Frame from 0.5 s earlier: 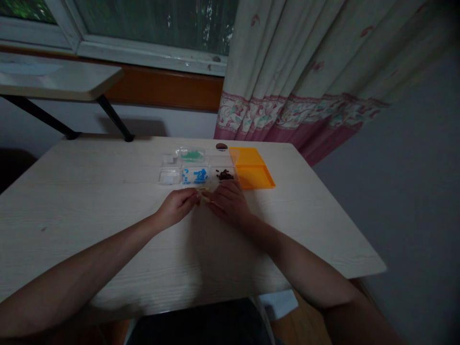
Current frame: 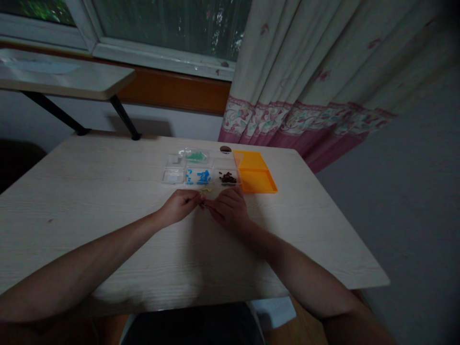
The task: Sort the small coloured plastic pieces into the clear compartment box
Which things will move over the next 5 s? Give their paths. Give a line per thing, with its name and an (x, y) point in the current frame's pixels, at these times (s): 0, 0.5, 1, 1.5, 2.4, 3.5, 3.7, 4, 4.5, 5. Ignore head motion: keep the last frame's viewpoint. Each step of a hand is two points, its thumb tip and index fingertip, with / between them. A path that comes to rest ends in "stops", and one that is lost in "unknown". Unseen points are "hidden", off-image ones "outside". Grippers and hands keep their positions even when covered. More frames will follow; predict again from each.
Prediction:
orange tweezers: (215, 211) (234, 189) (246, 179) (244, 180) (242, 181) (242, 182) (242, 184) (227, 193) (218, 205) (219, 206)
small yellow plastic piece: hidden hidden hidden hidden hidden (194, 196) (193, 192) (198, 195) (205, 201) (206, 200)
left hand: (203, 197)/(201, 209) (192, 185)/(196, 197) (191, 183)/(194, 196) (204, 201)/(207, 193) (203, 199)/(205, 199) (201, 196)/(200, 196) (199, 193)/(199, 192) (200, 194)/(203, 189) (204, 200)/(209, 189) (203, 199)/(211, 188)
right hand: (208, 207)/(204, 205) (225, 184)/(222, 182) (240, 173)/(238, 169) (239, 173)/(235, 173) (236, 175)/(233, 175) (235, 175)/(231, 176) (235, 176)/(231, 177) (222, 189)/(218, 187) (210, 203)/(206, 200) (211, 202)/(207, 200)

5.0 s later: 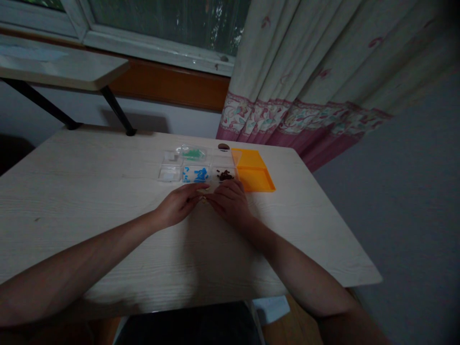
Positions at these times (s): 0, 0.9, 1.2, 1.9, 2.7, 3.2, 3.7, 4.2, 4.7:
orange tweezers: (216, 205) (236, 184) (250, 178) (238, 185) (229, 192) (215, 208) (210, 209) (249, 179) (257, 177)
left hand: (200, 197)/(208, 187) (196, 197)/(199, 192) (196, 196)/(200, 193) (192, 192)/(197, 190) (199, 199)/(199, 197) (197, 194)/(197, 198) (192, 186)/(194, 189) (194, 194)/(197, 192) (193, 191)/(197, 191)
right hand: (208, 200)/(205, 199) (228, 179)/(226, 178) (245, 172)/(242, 172) (232, 179)/(228, 176) (223, 188)/(218, 184) (207, 209)/(202, 204) (203, 209)/(201, 208) (241, 173)/(241, 174) (254, 171)/(253, 172)

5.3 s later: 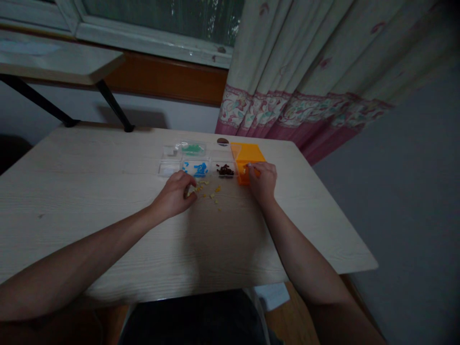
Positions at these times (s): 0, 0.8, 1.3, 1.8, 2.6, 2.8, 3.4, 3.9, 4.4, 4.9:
orange tweezers: (254, 172) (253, 171) (251, 173) (219, 199) (252, 173) (253, 172) (252, 172) (232, 184) (215, 199) (251, 173)
small yellow plastic piece: hidden hidden (195, 188) (205, 192) hidden hidden hidden hidden hidden hidden
left hand: (192, 193)/(196, 187) (195, 190)/(194, 190) (195, 188)/(196, 188) (205, 188)/(203, 184) (199, 192)/(199, 185) (197, 192)/(196, 185) (195, 190)/(195, 189) (198, 188)/(198, 188) (202, 191)/(203, 185) (192, 182)/(197, 177)
right hand: (251, 165)/(248, 166) (248, 165)/(245, 167) (245, 166)/(242, 168) (209, 197)/(207, 192) (248, 166)/(246, 167) (248, 167)/(246, 169) (249, 165)/(246, 165) (225, 180)/(222, 175) (206, 197)/(205, 195) (245, 167)/(242, 169)

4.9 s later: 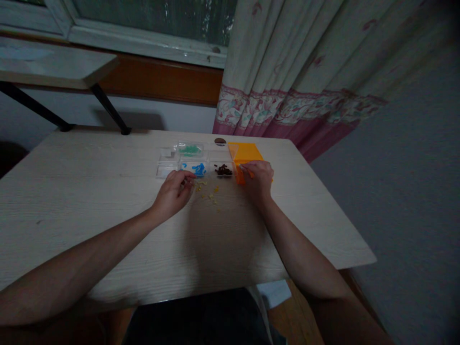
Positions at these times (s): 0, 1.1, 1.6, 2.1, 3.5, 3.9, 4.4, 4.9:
orange tweezers: (249, 172) (248, 172) (243, 175) (213, 198) (248, 171) (248, 172) (245, 174) (212, 197)
left hand: (190, 183)/(195, 178) (194, 190)/(195, 187) (195, 188)/(196, 187) (200, 188)/(199, 190) (205, 205)/(214, 198) (203, 203)/(209, 195) (201, 195)/(201, 196) (197, 188)/(200, 189)
right hand: (242, 167)/(240, 168) (244, 165)/(240, 165) (236, 169)/(232, 169) (204, 193)/(202, 192) (243, 164)/(241, 166) (242, 164)/(240, 166) (237, 167)/(235, 168) (202, 194)/(202, 194)

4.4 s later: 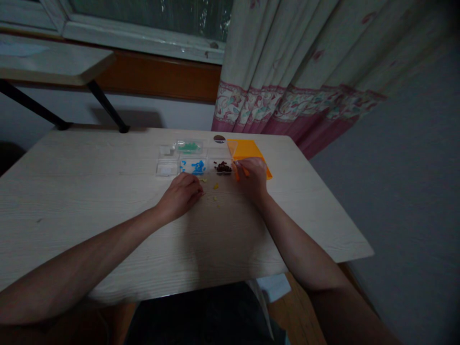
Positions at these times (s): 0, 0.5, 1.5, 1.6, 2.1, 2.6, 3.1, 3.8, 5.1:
orange tweezers: (244, 171) (213, 194) (245, 172) (248, 170) (251, 169) (249, 170) (247, 172) (228, 183) (258, 168)
left hand: (202, 193)/(201, 193) (197, 185)/(200, 186) (196, 181)/(198, 183) (195, 180)/(197, 182) (192, 181)/(195, 176) (200, 190)/(197, 184) (199, 187)/(197, 185) (202, 178)/(202, 180) (176, 166)/(184, 171)
right hand: (237, 164)/(235, 165) (202, 192)/(203, 191) (237, 166)/(235, 167) (242, 163)/(240, 165) (248, 163)/(245, 165) (245, 164)/(243, 166) (242, 165)/(241, 167) (221, 181)/(217, 176) (253, 163)/(251, 163)

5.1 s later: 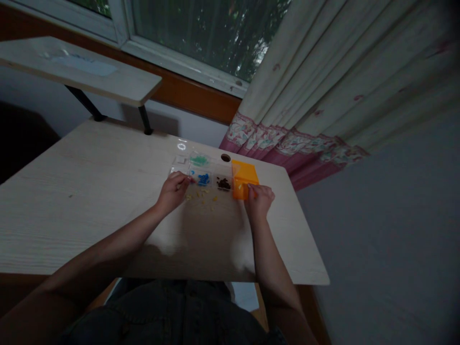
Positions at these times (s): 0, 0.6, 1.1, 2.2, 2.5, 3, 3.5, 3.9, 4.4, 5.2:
orange tweezers: (253, 192) (250, 193) (242, 195) (214, 208) (239, 195) (247, 193) (241, 194) (239, 195) (239, 196) (211, 206)
left hand: (190, 178)/(194, 182) (204, 202)/(204, 201) (205, 210)/(206, 208) (207, 198)/(204, 202) (196, 186)/(199, 189) (191, 180)/(192, 182) (198, 198)/(185, 195) (199, 199)/(188, 198) (199, 198)/(193, 200) (204, 194)/(199, 204)
right hand: (250, 186)/(248, 185) (247, 187)/(243, 185) (237, 189)/(235, 188) (209, 204)/(206, 203) (233, 189)/(232, 189) (245, 187)/(242, 185) (238, 187)/(235, 188) (236, 188)/(234, 188) (234, 188)/(232, 190) (206, 204)/(203, 199)

